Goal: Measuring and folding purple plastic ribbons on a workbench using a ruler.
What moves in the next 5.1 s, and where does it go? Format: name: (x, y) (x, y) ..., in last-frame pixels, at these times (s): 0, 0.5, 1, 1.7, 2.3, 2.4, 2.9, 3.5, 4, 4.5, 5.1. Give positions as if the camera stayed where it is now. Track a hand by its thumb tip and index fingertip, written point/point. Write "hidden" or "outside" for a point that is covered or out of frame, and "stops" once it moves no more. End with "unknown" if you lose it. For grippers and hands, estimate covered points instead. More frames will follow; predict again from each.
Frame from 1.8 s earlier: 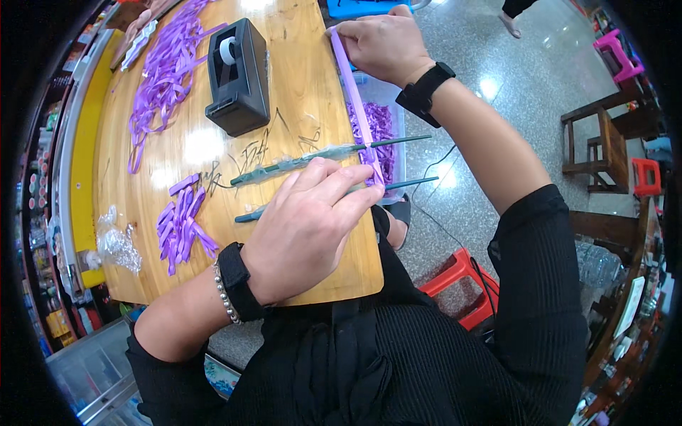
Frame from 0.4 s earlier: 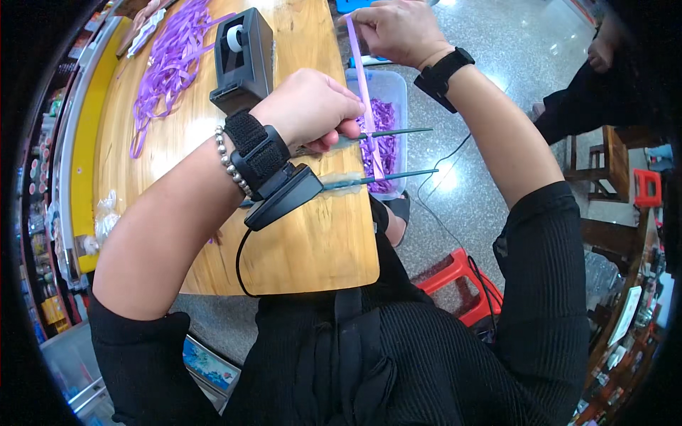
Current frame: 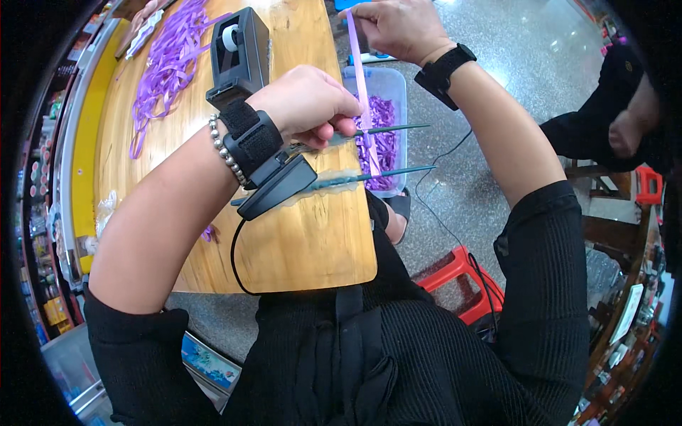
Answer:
purple ribbon loop: (363, 96) (361, 96) (358, 92) (360, 72) (383, 166) (381, 189) (382, 216) stops
left hand: (359, 107)/(355, 117) (357, 119)/(347, 118) (360, 117)/(353, 120) (360, 124)/(353, 117) (366, 142)/(359, 132) (363, 148)/(360, 134) (359, 207)/(374, 188) (345, 177)/(370, 153) (361, 147)/(373, 132) (363, 149)/(370, 135) (356, 187)/(372, 174)
right hand: (358, 17)/(354, 19) (351, 22)/(347, 24) (351, 6)/(342, 5) outside (381, 265)/(354, 220) (385, 281)/(357, 239) (393, 295)/(373, 273) (390, 291)/(376, 276) (397, 285)/(390, 272) (398, 288)/(395, 278) (391, 291)/(391, 282)

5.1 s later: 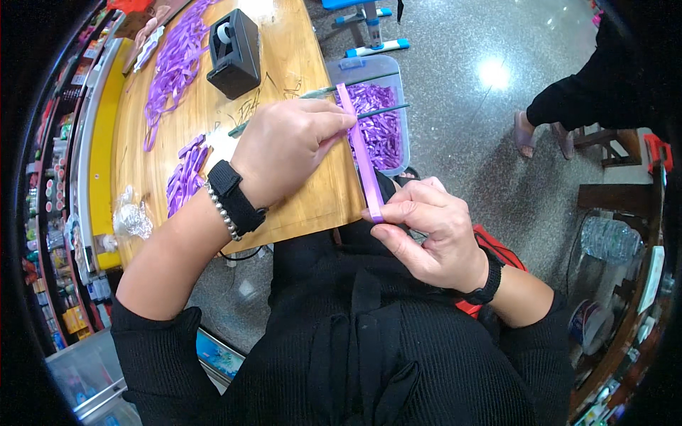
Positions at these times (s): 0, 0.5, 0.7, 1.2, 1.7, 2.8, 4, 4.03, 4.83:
purple ribbon loop: (361, 155) (362, 156) (362, 155) (352, 118) (349, 106) (348, 98) (341, 94) (341, 96) (345, 101)
left hand: (339, 134)/(351, 120) (339, 137)/(351, 125) (333, 145)/(350, 127) (333, 152)/(353, 125) (336, 154)/(349, 128) (340, 156)/(351, 127) (336, 153)/(350, 128) (336, 152)/(350, 129) (332, 118)/(341, 123)
right hand: (383, 231)/(379, 217) (384, 231)/(381, 218) (386, 226)/(383, 216) (372, 169)/(363, 164) (354, 91)/(346, 93) (337, 70)/(337, 78) (325, 68)/(324, 69) (325, 73)/(326, 73) (359, 127)/(349, 120)

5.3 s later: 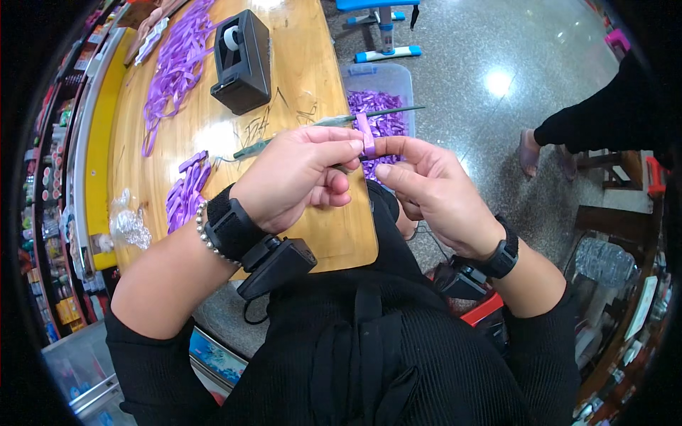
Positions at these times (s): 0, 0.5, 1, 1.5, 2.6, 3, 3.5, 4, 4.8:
left hand: (354, 144)/(364, 145) (355, 152)/(368, 148) (354, 158)/(367, 151) (359, 164)/(373, 148) (361, 182)/(370, 154) (357, 185)/(371, 153) (341, 183)/(370, 150) (339, 182)/(376, 154) (328, 182)/(371, 150)
right hand: (378, 168)/(366, 151) (380, 171)/(369, 149) (391, 178)/(375, 155) (416, 185)/(405, 179) (396, 162)/(381, 131) (404, 156)/(397, 112) (410, 180)/(410, 158) (379, 162)/(371, 108) (372, 170)/(363, 110)

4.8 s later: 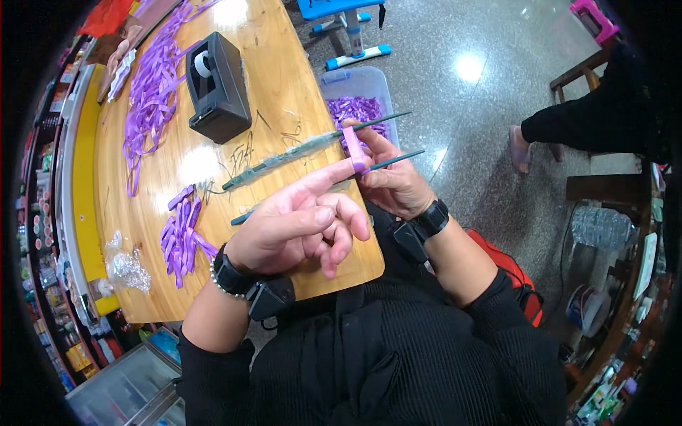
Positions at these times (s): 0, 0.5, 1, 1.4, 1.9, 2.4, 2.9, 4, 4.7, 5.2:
left hand: (325, 205)/(361, 163) (328, 206)/(361, 165) (325, 204)/(359, 166) (327, 206)/(360, 168) (302, 195)/(351, 164) (324, 215)/(356, 171) (331, 205)/(358, 169) (354, 190)/(381, 171) (343, 192)/(373, 177) (331, 197)/(362, 162)
right hand: (364, 183)/(346, 121) (360, 181)/(343, 123) (361, 185)/(344, 120) (361, 185)/(340, 120) (350, 185)/(336, 123) (362, 182)/(350, 140) (387, 196)/(383, 181) (375, 165)/(368, 151) (373, 168)/(366, 151) (371, 168)/(365, 154)

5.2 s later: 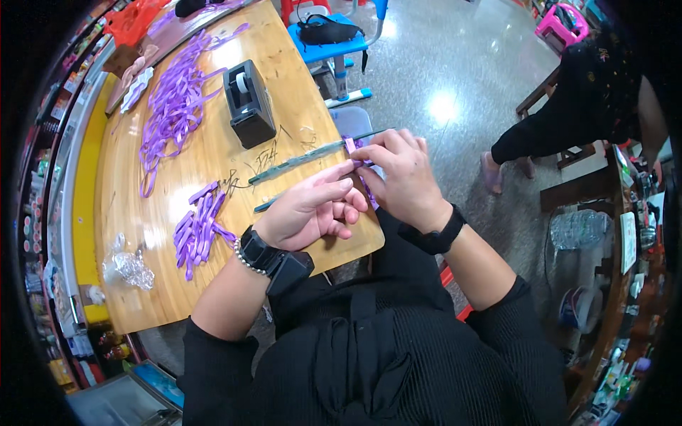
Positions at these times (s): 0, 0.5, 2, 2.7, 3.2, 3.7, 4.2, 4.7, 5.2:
left hand: (343, 180)/(360, 165) (321, 168)/(348, 157) (347, 191)/(359, 168) (301, 145)/(347, 141) (362, 211)/(355, 171) (363, 203)/(356, 173) (373, 206)/(363, 170) (372, 206)/(363, 171) (359, 197)/(359, 172)
right hand: (368, 167)/(364, 156) (374, 220)/(368, 212) (379, 181)/(378, 172) (377, 180)/(366, 167) (378, 181)/(369, 172) (375, 200)/(368, 191) (377, 200)/(371, 193) (378, 200)/(371, 191) (379, 210)/(368, 199)

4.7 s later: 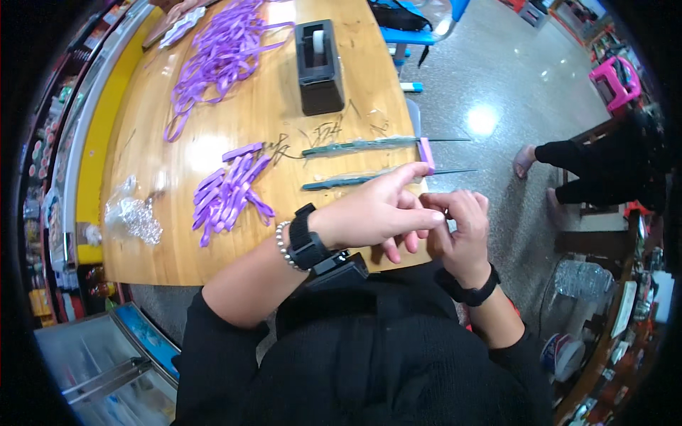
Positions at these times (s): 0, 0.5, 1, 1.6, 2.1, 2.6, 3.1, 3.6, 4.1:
purple ribbon loop: (426, 154) (427, 155) (428, 155) (424, 158) (434, 155) (427, 154) (426, 148) (420, 129) (412, 153)
left hand: (438, 219)/(428, 175) (430, 207)/(423, 175) (417, 189)/(426, 166) (419, 202)/(423, 167) (420, 173)/(434, 153) (405, 147)/(433, 147) (402, 137)/(432, 136) (405, 150)/(427, 138) (395, 145)/(417, 138)
right hand: (435, 210)/(432, 199) (434, 220)/(428, 206) (451, 200)/(448, 188) (440, 159)/(438, 139) (450, 162)/(451, 149) (445, 153)/(438, 141) (458, 144)/(429, 131) (454, 125)/(417, 108) (446, 139)/(414, 130)

